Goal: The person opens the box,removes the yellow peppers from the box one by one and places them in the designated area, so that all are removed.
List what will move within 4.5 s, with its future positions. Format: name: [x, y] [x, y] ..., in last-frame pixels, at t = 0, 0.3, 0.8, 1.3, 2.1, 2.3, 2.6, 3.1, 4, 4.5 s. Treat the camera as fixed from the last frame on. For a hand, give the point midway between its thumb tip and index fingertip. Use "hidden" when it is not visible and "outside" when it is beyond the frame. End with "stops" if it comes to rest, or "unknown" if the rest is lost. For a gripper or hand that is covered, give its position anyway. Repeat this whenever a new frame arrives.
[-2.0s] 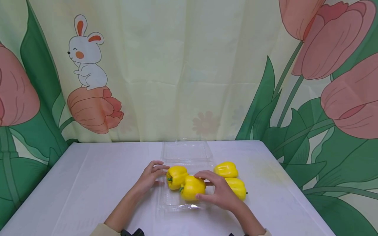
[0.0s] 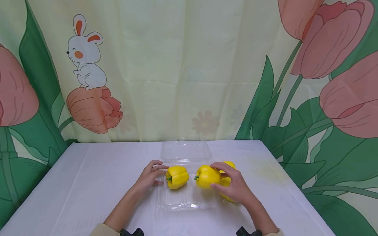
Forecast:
yellow bell pepper: [208, 177] [211, 174] [216, 171] [220, 169] [224, 167] [224, 166] [225, 166] [228, 164] [232, 163] [236, 162]
right hand: [212, 177] [216, 173] [221, 170] [224, 168] [229, 166] [229, 165] [230, 164] [234, 163] [238, 161] [241, 160]

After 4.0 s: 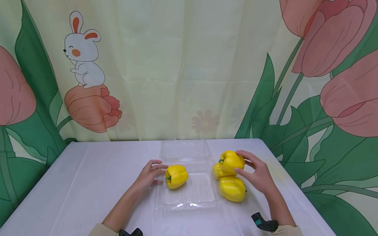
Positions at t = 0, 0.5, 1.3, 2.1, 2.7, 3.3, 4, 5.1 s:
yellow bell pepper: [232, 162] [235, 161] [242, 160] [246, 160] [247, 161] [248, 164] stops
right hand: [238, 160] [240, 160] [247, 159] [252, 159] stops

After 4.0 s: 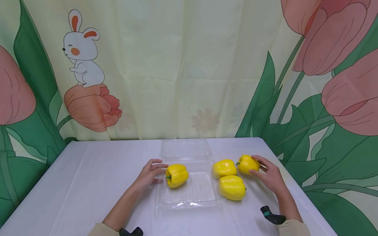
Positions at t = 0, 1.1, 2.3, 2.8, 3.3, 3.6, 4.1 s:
right hand: [253, 163] [252, 161] [240, 159] [230, 162] [224, 164] [219, 164] [211, 166]

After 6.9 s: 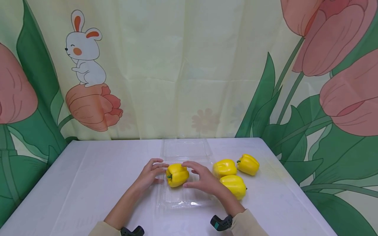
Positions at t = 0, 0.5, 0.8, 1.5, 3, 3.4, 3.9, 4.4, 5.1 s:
yellow bell pepper: [177, 175] [176, 176] [176, 177] [176, 177] [184, 174] [187, 173] [189, 173] [193, 170] [200, 170]
right hand: [183, 175] [182, 176] [181, 175] [178, 176] [186, 172] [189, 172] [191, 171] [196, 170] [202, 168]

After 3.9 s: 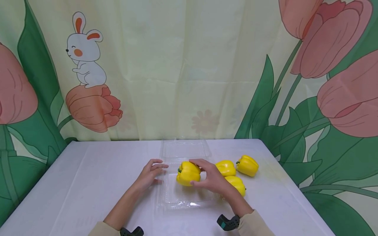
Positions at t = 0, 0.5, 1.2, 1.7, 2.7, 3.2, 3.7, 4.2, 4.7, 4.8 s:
yellow bell pepper: [188, 174] [193, 171] [199, 171] [205, 170] [220, 170] [225, 169] [231, 168] [237, 168] [242, 169] [243, 168]
right hand: [191, 172] [195, 170] [201, 169] [208, 168] [224, 168] [229, 168] [236, 166] [242, 167] [248, 168] [249, 169]

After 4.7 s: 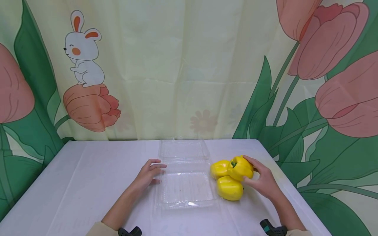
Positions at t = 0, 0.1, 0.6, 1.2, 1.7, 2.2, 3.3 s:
yellow bell pepper: [240, 168] [242, 168] [246, 170] [252, 174] [254, 178] [253, 180] [250, 183]
right hand: [246, 168] [247, 168] [251, 170] [257, 174] [258, 177] [257, 179] [252, 182]

